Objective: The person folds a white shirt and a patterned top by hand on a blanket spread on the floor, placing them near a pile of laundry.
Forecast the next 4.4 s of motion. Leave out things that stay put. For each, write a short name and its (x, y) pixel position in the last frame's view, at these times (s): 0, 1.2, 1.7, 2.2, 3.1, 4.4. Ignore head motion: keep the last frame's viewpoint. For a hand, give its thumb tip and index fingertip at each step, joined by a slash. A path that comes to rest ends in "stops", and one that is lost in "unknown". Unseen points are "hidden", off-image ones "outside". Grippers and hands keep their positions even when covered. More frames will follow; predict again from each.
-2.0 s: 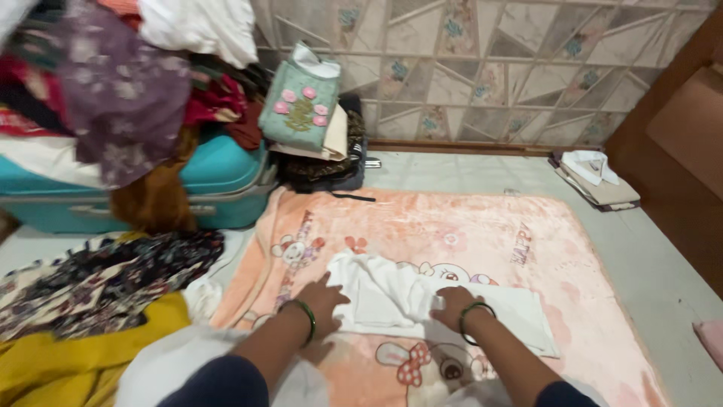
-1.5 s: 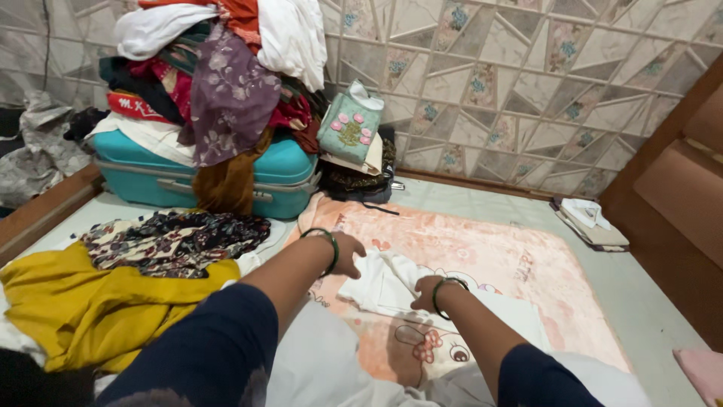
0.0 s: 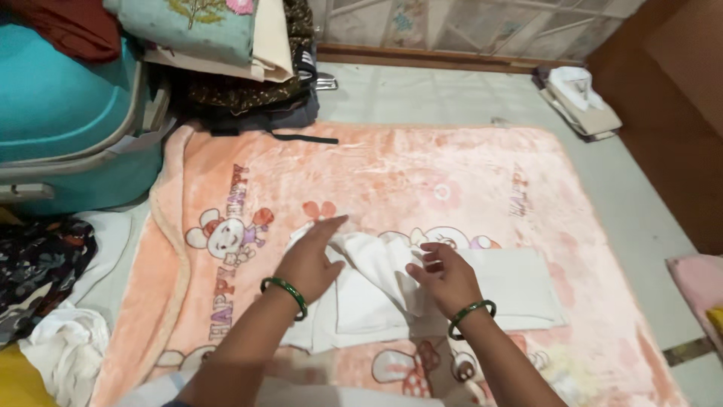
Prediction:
white shirt: (418, 289) (405, 279) (414, 278) (408, 285) (403, 294) (411, 278)
left hand: (340, 265)/(343, 219) (324, 256)/(333, 234) (339, 249)/(356, 230) (388, 324)/(384, 248) (367, 361)/(374, 336) (345, 286)/(336, 262)
right hand: (412, 268)/(424, 252) (299, 333)/(318, 274) (344, 348)/(342, 306) (500, 269)/(517, 240) (409, 345)/(420, 353) (343, 304)/(348, 262)

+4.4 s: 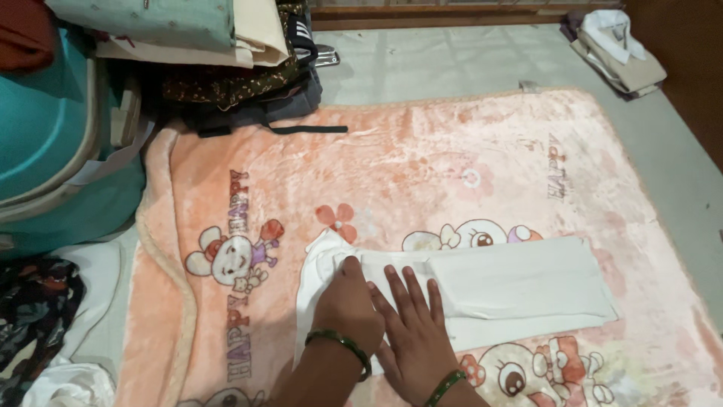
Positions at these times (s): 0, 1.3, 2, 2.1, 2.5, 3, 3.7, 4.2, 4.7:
white shirt: (450, 294) (447, 302) (395, 301) (397, 301) (398, 301) (397, 302) (402, 309) (397, 303) (399, 301)
left hand: (370, 303)/(358, 274) (422, 274)/(409, 259) (394, 289)/(390, 276) (393, 293)/(390, 271) (365, 259)/(363, 256) (373, 271)/(363, 253) (411, 338)/(416, 290) (376, 294)/(388, 257) (377, 257)/(378, 248)
right hand: (371, 331)/(373, 280) (553, 278)/(562, 264) (456, 318)/(456, 298) (463, 312)/(473, 289) (391, 375)/(398, 335) (405, 363)/(396, 342) (467, 253)/(467, 253) (419, 287)/(427, 257) (369, 336)/(383, 278)

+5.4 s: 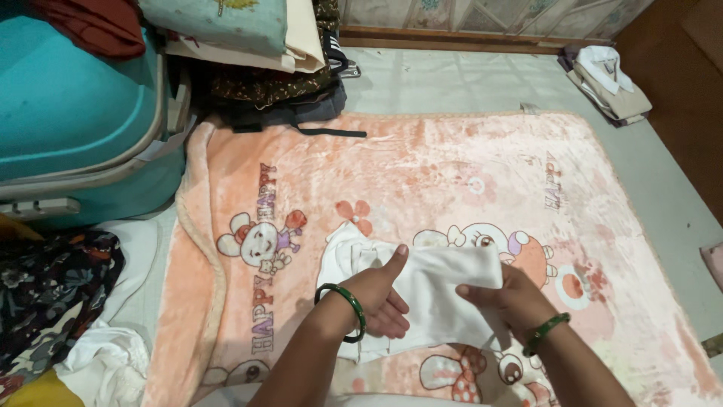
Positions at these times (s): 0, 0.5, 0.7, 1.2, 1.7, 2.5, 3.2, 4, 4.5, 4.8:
white shirt: (409, 294) (418, 277) (407, 308) (399, 296) (405, 297) (401, 291) (402, 291) (397, 290) (398, 283) (396, 282)
left hand: (404, 250)/(399, 312) (391, 256)/(385, 246) (336, 268)/(320, 252) (353, 234)/(329, 221) (355, 221)/(354, 230) (351, 227)/(343, 220) (363, 238)/(346, 245) (336, 248)/(345, 243) (327, 238)/(337, 233) (348, 243)/(333, 238)
right hand: (462, 288)/(461, 274) (468, 369)/(452, 348) (440, 388)/(429, 373) (396, 247)/(414, 228) (443, 242)/(433, 243) (414, 225)/(429, 210) (411, 221)/(404, 216) (360, 292)/(362, 256) (343, 314)/(344, 303) (344, 309)/(347, 300)

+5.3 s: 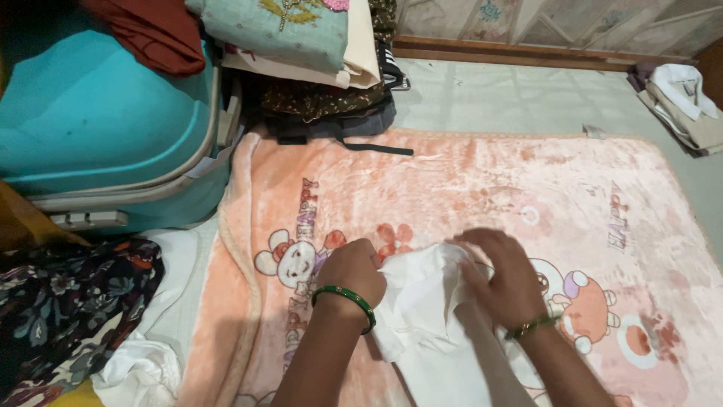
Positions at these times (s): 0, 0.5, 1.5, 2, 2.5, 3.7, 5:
white shirt: (443, 328) (435, 330) (426, 335) (426, 335) (426, 339) (433, 335) (391, 94)
left hand: (369, 271)/(372, 267) (367, 269)/(381, 260) (396, 290)/(411, 283) (410, 300)/(408, 288) (411, 298)/(404, 283) (390, 249)/(373, 244) (361, 40)/(323, 4)
right hand: (464, 263)/(461, 238) (446, 257)/(450, 246) (422, 297)/(419, 292) (441, 311)/(444, 298) (425, 294)/(430, 288) (473, 311)/(484, 283) (428, 36)/(416, 9)

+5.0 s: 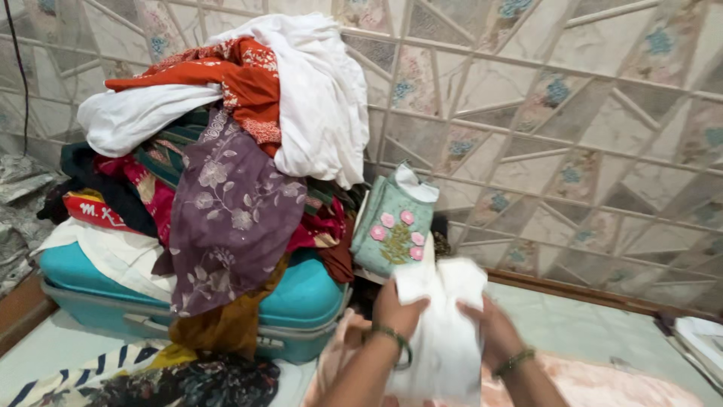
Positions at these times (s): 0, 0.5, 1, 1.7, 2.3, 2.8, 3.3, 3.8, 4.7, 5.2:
white shirt: (441, 328) (392, 230) (391, 237) stops
black and cream patterned top: (186, 387) (186, 387) (186, 387) outside (317, 399) outside outside outside outside outside
left hand: (428, 302)/(412, 281) (383, 253)/(374, 229) (388, 275)/(372, 246) outside outside outside outside outside outside outside
right hand: (460, 305)/(455, 288) (388, 250)/(405, 224) (379, 254)/(381, 231) (344, 399)/(348, 360) outside/(346, 398) outside outside outside outside outside

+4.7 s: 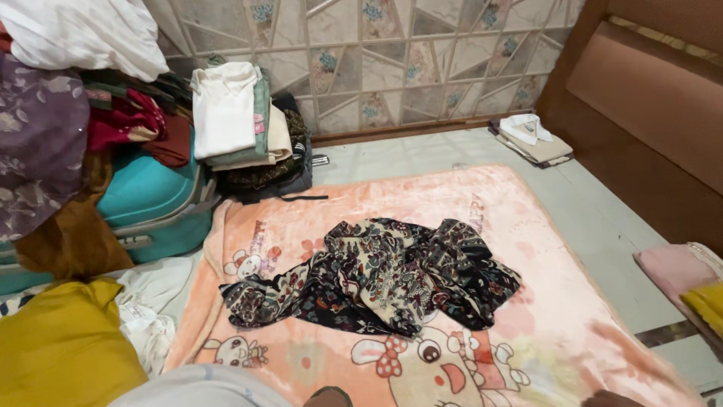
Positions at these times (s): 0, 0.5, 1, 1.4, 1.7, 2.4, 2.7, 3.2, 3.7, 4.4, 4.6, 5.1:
black and cream patterned top: (378, 277) (374, 279) (358, 277) (352, 284) (353, 270) (386, 295) (383, 289) (373, 211) (363, 263) (388, 307) (383, 294) (354, 209)
left hand: (349, 395)/(346, 375) (386, 290)/(379, 286) (367, 263)/(373, 277) (354, 266)/(373, 270) (325, 229)/(348, 229) (279, 274)/(296, 279) (287, 255)/(301, 258) (231, 218)/(250, 209) (253, 282)/(268, 276) (280, 298)/(286, 303) (267, 301)/(259, 306) (210, 196)/(200, 192)
right hand: (582, 388)/(576, 364) (470, 348)/(478, 344) (374, 291)/(373, 274) (420, 323)/(401, 348) (460, 257)/(430, 250) (444, 313)/(447, 304) (435, 330)/(434, 314) (468, 166)/(478, 154) (349, 272)/(336, 280) (501, 314)/(502, 314) (484, 282)/(505, 295) (473, 169)/(484, 168)

